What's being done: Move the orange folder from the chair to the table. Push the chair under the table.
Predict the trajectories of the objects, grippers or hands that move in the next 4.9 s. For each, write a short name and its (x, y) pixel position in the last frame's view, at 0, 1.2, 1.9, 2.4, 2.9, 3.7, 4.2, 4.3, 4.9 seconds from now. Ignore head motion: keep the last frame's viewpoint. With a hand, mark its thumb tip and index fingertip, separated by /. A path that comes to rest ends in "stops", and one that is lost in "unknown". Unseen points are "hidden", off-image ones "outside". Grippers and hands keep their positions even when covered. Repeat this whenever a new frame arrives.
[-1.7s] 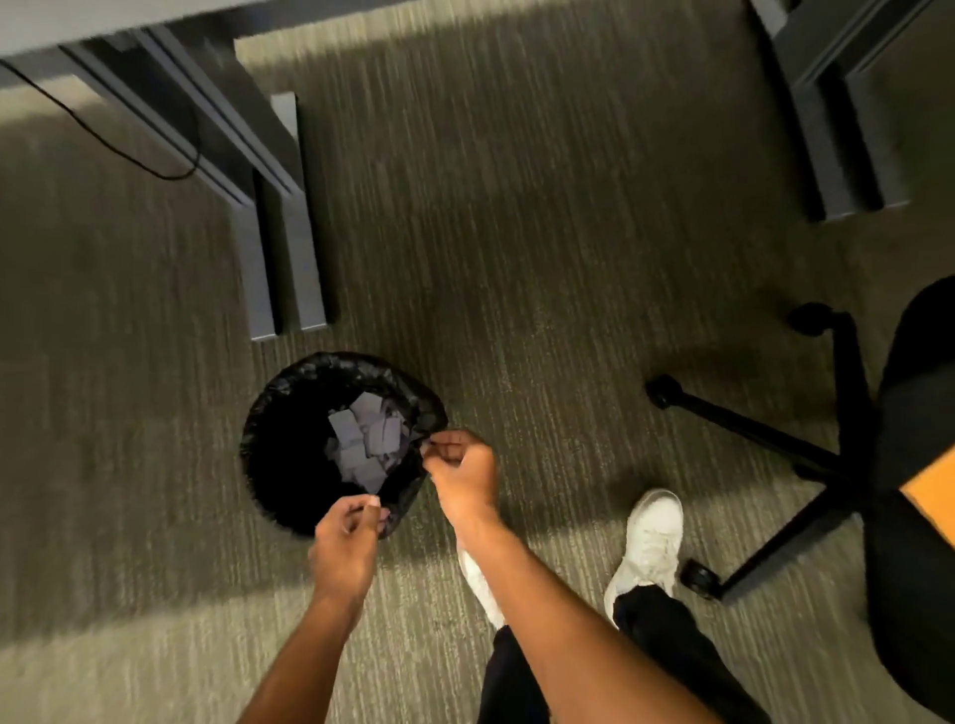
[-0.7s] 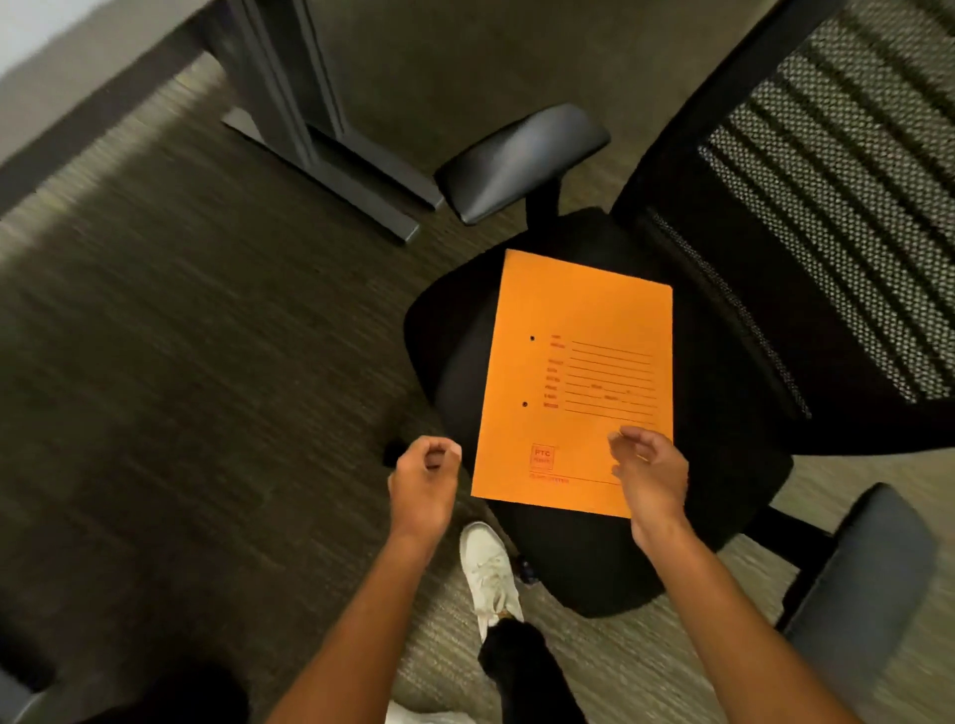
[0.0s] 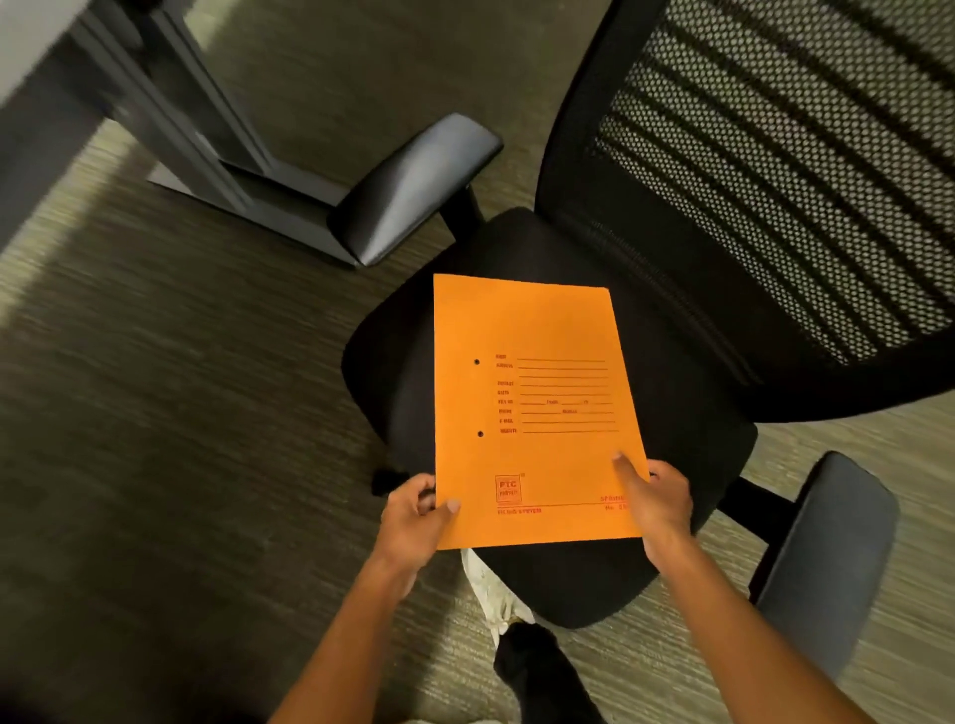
orange folder: (534, 412) hidden hidden hidden hidden outside hidden hidden hidden

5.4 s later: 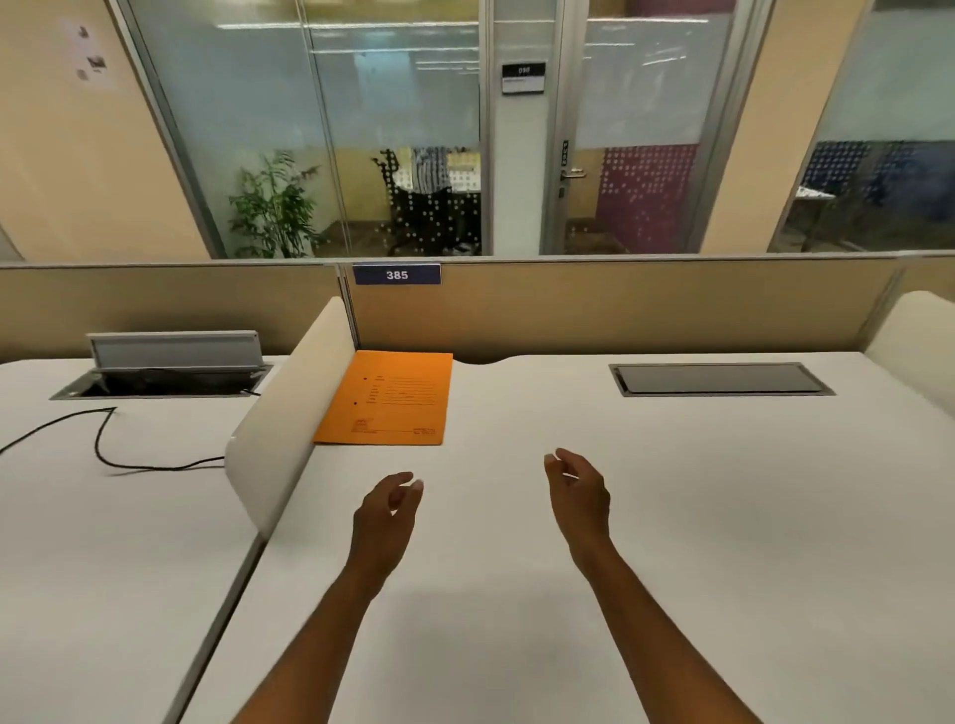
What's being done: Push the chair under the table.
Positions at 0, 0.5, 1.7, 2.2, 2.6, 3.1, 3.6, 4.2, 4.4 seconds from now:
left hand: (418, 482)/(415, 473) (521, 653)/(516, 627) unknown
right hand: (552, 455)/(555, 451) (758, 656)/(747, 627) unknown

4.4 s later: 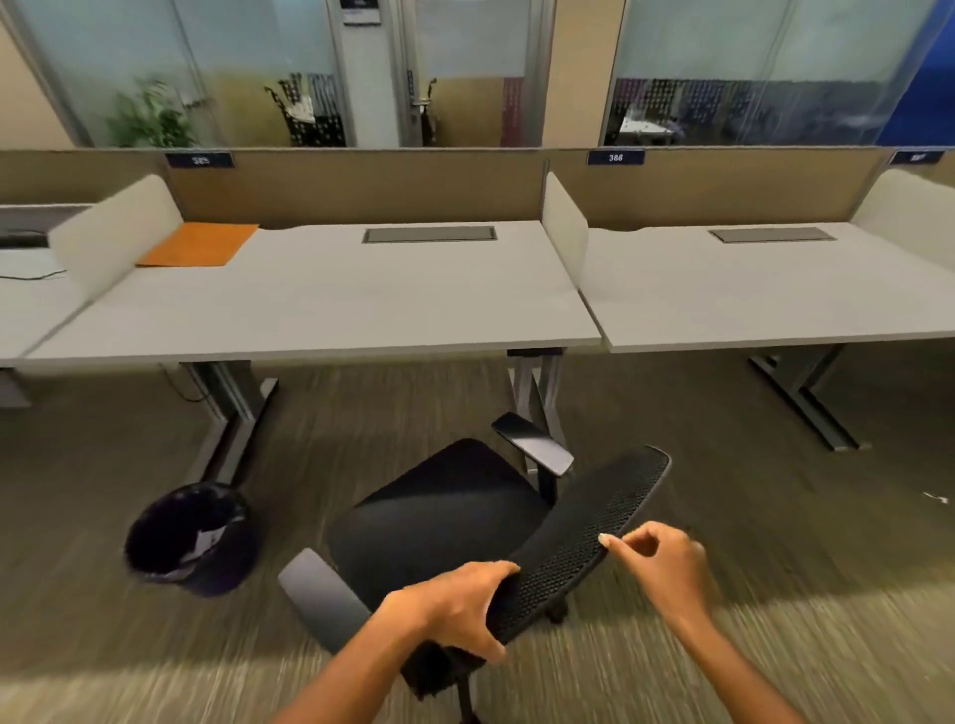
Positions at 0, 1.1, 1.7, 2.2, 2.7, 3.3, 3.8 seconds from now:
black mesh-back office chair: (492, 545) (370, 533) (318, 461) (315, 387) (308, 366) (302, 350) (298, 353)
left hand: (512, 651)/(519, 564) (344, 534)/(309, 567) (292, 455)/(268, 472) (290, 382)/(270, 396) (286, 350)/(266, 362) (281, 328)/(267, 339) (278, 327)/(268, 337)
right hand: (603, 536)/(625, 550) (422, 537)/(448, 551) (367, 455)/(387, 468) (356, 379)/(369, 392) (347, 348)/(358, 359) (343, 328)/(355, 337) (335, 327)/(350, 336)

